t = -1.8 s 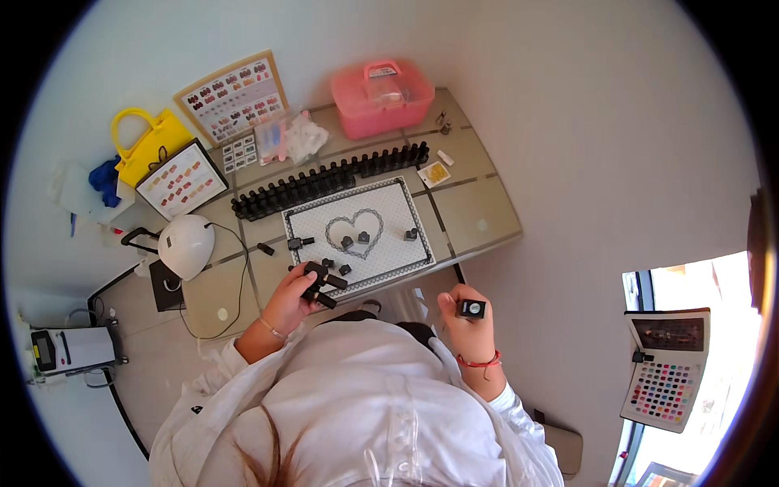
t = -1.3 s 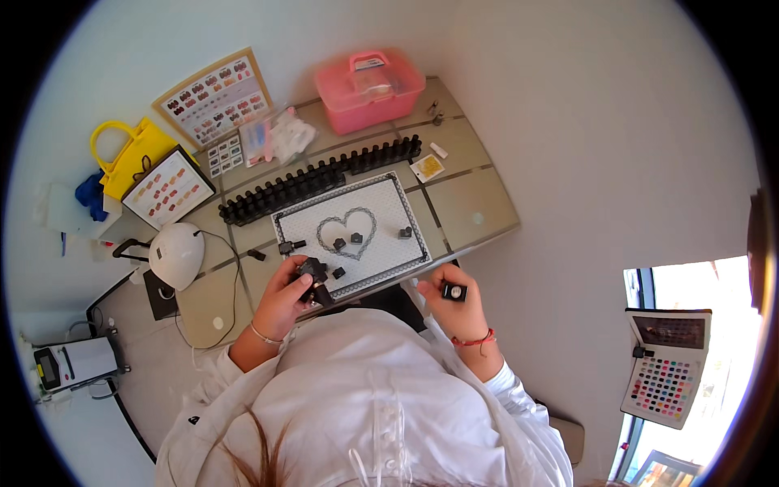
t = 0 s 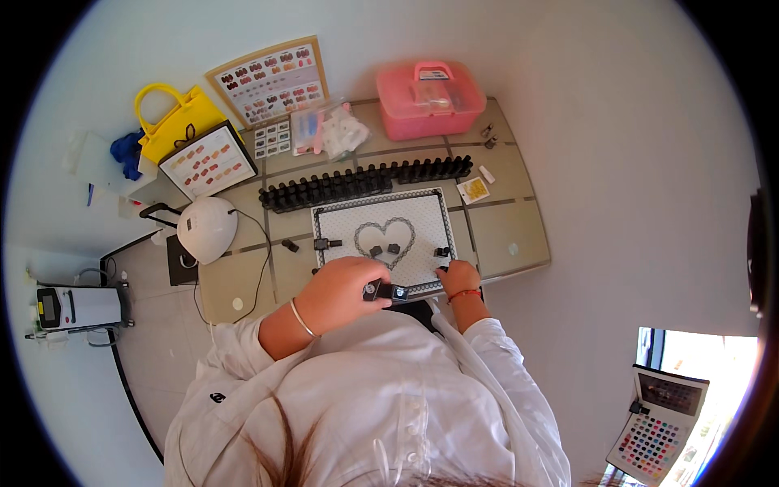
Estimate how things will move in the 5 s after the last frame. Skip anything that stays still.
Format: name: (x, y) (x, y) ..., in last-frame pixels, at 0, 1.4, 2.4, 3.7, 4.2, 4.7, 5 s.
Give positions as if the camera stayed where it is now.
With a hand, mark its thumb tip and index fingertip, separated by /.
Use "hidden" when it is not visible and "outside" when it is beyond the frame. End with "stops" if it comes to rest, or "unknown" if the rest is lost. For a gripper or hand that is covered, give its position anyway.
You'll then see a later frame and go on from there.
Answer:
black nail polish bottle: (442, 252) (470, 233) (416, 198) hidden hidden hidden hidden
black nail polish bottle: (393, 248) (393, 248) (393, 248) (393, 248) (398, 241) (410, 244) (410, 241)
black nail polish bottle: (398, 292) (359, 270) (328, 274) (325, 283) (321, 285) (320, 280) (319, 279)
black nail polish bottle: (372, 291) (338, 272) (310, 281) (307, 293) (303, 293) (302, 287) (301, 286)
left hand: (387, 304)/(382, 285) (353, 285)/(344, 267) (327, 288)/(316, 274) (325, 297)/(311, 286) (320, 299)/(308, 286) (318, 293)/(307, 280) (317, 292)/(305, 280)
right hand: (437, 272)/(451, 272) (470, 223)/(464, 228) (421, 200)/(424, 191) (391, 231)/(400, 224) (407, 229)/(405, 231) (413, 231)/(406, 235) (412, 236)/(415, 235)

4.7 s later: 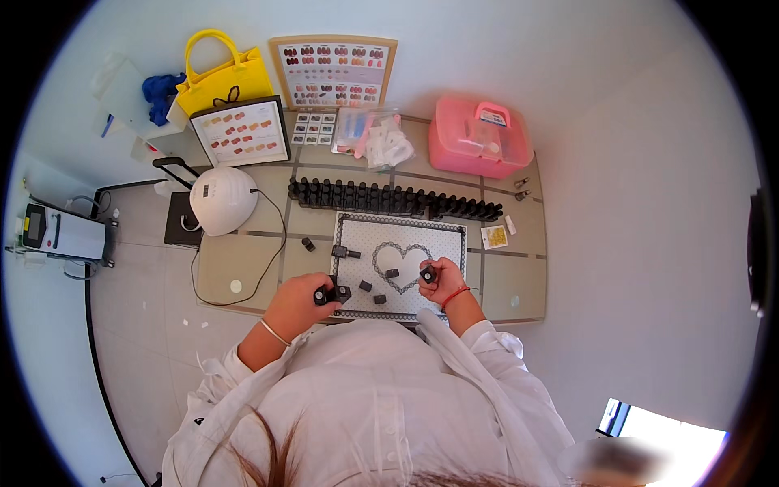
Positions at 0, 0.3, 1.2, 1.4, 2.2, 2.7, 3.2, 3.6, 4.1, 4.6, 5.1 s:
black nail polish bottle: (392, 274) (392, 274) (396, 268) (427, 257) (401, 257) (409, 259) stops
black nail polish bottle: (365, 286) (365, 286) (365, 286) (365, 286) (365, 286) (365, 286) (366, 285) (388, 265) (381, 266) stops
black nail polish bottle: (380, 298) (380, 298) (380, 298) (380, 298) (380, 298) (380, 298) (380, 298) (380, 298) (380, 298) (379, 298) (392, 280)
black nail polish bottle: (342, 293) (341, 292) (338, 291) (336, 292) (332, 299) (330, 303) (321, 313) (298, 325) (284, 337) (286, 331) (291, 329)
black nail polish bottle: (321, 296) (320, 295) (317, 295) (317, 296) (312, 304) (309, 309) (302, 319) (282, 332) (269, 347) (271, 341) (274, 337)
left hand: (336, 306)/(328, 290) (335, 305)/(327, 290) (333, 303)/(323, 289) (331, 304)/(321, 290) (329, 312)/(317, 298) (327, 316)/(315, 305) (319, 326)/(306, 312) (299, 337)/(287, 326) (286, 348)/(273, 339) (288, 342)/(276, 333) (292, 342)/(278, 330)
right hand: (433, 263)/(426, 265) (428, 266)/(430, 265) (411, 252)/(406, 259) (427, 243)/(420, 250) (418, 243)/(412, 247) (414, 265)/(416, 258) (367, 274)/(373, 270) (387, 249)/(381, 254) (380, 264)/(384, 261) (384, 301)/(387, 294) (395, 264)/(391, 272)

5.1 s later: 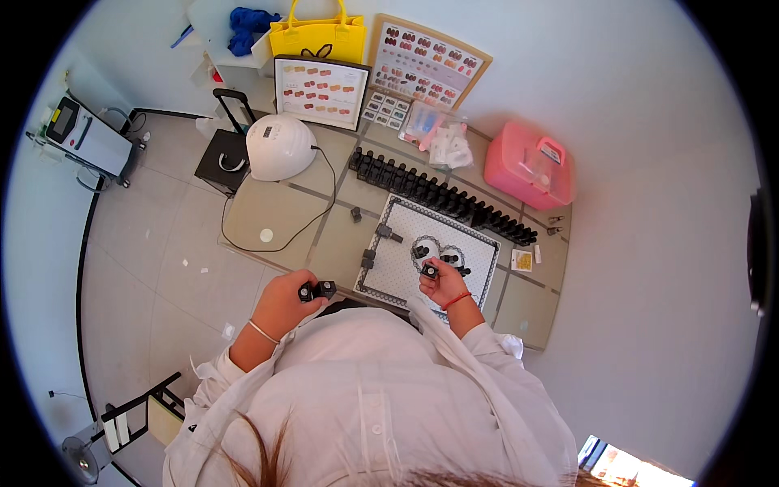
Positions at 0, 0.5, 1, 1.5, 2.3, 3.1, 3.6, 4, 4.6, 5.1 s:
black nail polish bottle: (430, 270) (428, 275) (453, 247) (485, 225) (483, 218) hidden hidden hidden hidden hidden
right hand: (433, 257)/(428, 264) (432, 255)/(436, 268) (465, 242)/(474, 252) (481, 226)/(488, 224) (481, 217)/(488, 216) stops

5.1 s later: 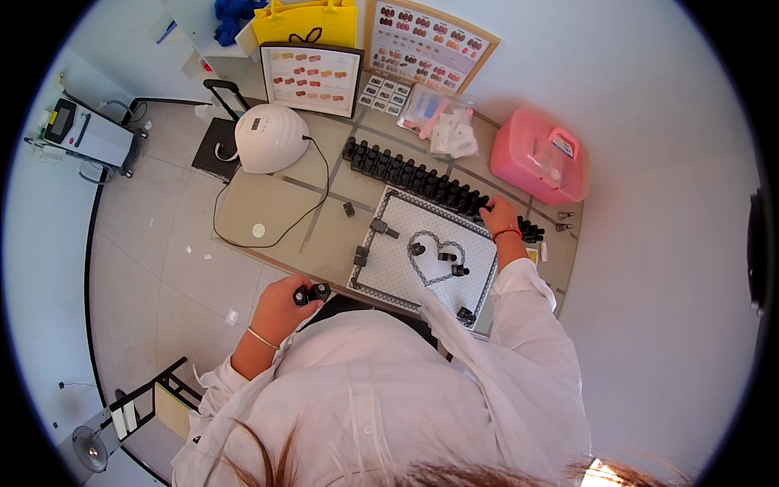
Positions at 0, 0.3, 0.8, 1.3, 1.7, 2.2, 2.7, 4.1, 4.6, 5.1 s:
black nail polish bottle: (320, 291) (320, 290) (320, 290) (321, 288) (336, 292) (366, 308) (371, 288) (365, 282) (353, 281) (353, 281)
black nail polish bottle: (301, 296) (301, 295) (301, 295) (301, 293) (312, 294) (337, 302) (341, 284) (334, 280) stops
left hand: (319, 304)/(307, 290) (319, 304)/(307, 290) (320, 304)/(307, 290) (320, 301)/(309, 287) (336, 303)/(329, 282) (354, 311)/(360, 293) (362, 304)/(360, 277) (350, 294)/(350, 271) (345, 295)/(341, 273) (349, 295)/(343, 274)
right hand: (481, 210)/(489, 207) (483, 209)/(489, 208) (481, 214)/(489, 211) (477, 214)/(484, 209) (403, 262)/(397, 251) (373, 308)/(367, 286) outside outside (467, 321)/(481, 306) (483, 308)/(475, 314)

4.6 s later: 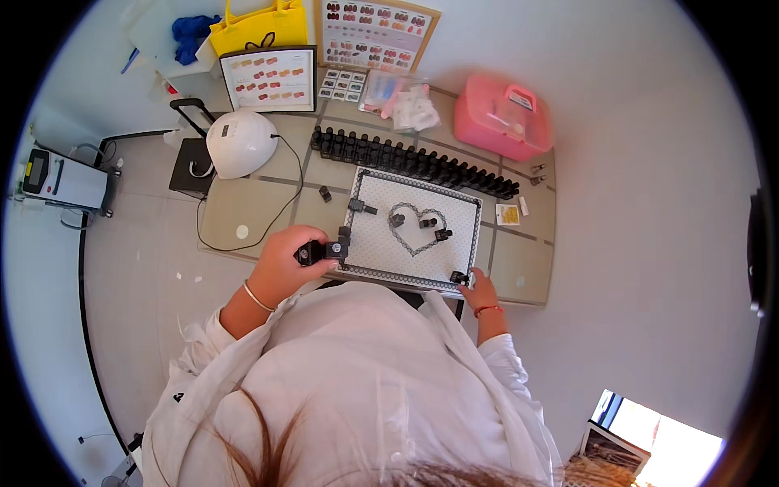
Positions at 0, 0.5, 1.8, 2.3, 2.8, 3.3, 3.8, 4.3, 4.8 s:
black nail polish bottle: (460, 278) (467, 276) (466, 194) (467, 187) hidden hidden hidden hidden hidden
black nail polish bottle: (336, 250) (336, 251) (338, 246) (352, 241) (360, 238) (371, 238) (358, 241) (368, 241) (425, 234)
black nail polish bottle: (309, 253) (312, 254) (317, 251) (331, 245) (336, 242) (344, 241) (333, 244) (338, 242) (325, 249)
left hand: (331, 266)/(323, 244) (335, 265)/(325, 246) (339, 259)/(329, 242) (351, 252)/(342, 235) (358, 251)/(350, 231) (369, 253)/(364, 230) (355, 256)/(351, 233) (360, 263)/(354, 237) (344, 261)/(334, 244)
right hand: (461, 285)/(472, 267) (474, 271)/(468, 278) (473, 197)/(473, 191) (467, 193)/(468, 184) (470, 183)/(477, 176) (373, 250)/(358, 229) (371, 254)/(364, 235) (387, 247)/(387, 238) (447, 220)/(442, 234)

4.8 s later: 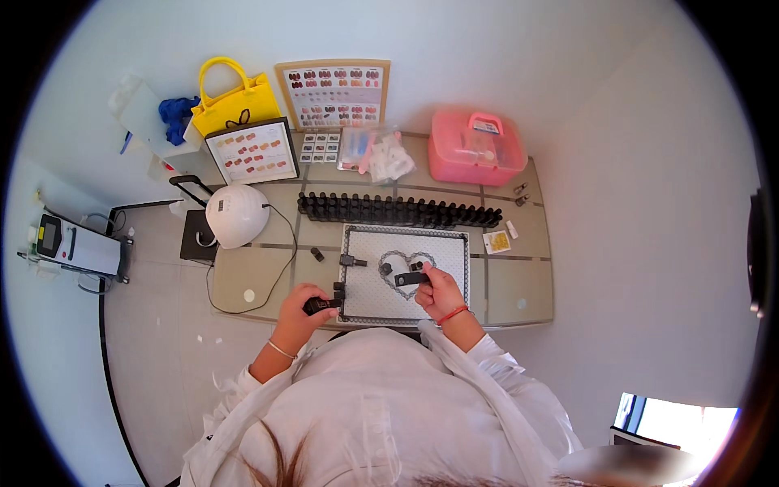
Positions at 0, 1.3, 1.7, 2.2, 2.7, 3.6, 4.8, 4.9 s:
black nail polish bottle: (409, 279) (465, 229) (463, 229) hidden hidden hidden hidden hidden
black nail polish bottle: (316, 306) (341, 330) (343, 326) (345, 324) (346, 326) (349, 329) (357, 331) (358, 330)
left hand: (335, 314)/(324, 300) (356, 328)/(345, 322) (361, 325)/(350, 319) (363, 324)/(352, 318) unknown
right hand: (428, 262)/(425, 276) (467, 222)/(470, 225) (462, 227)/(471, 229) (461, 231)/(467, 232) (462, 232)/(465, 233) (444, 238)/(447, 231) (443, 262)/(439, 269) (444, 263)/(441, 271)

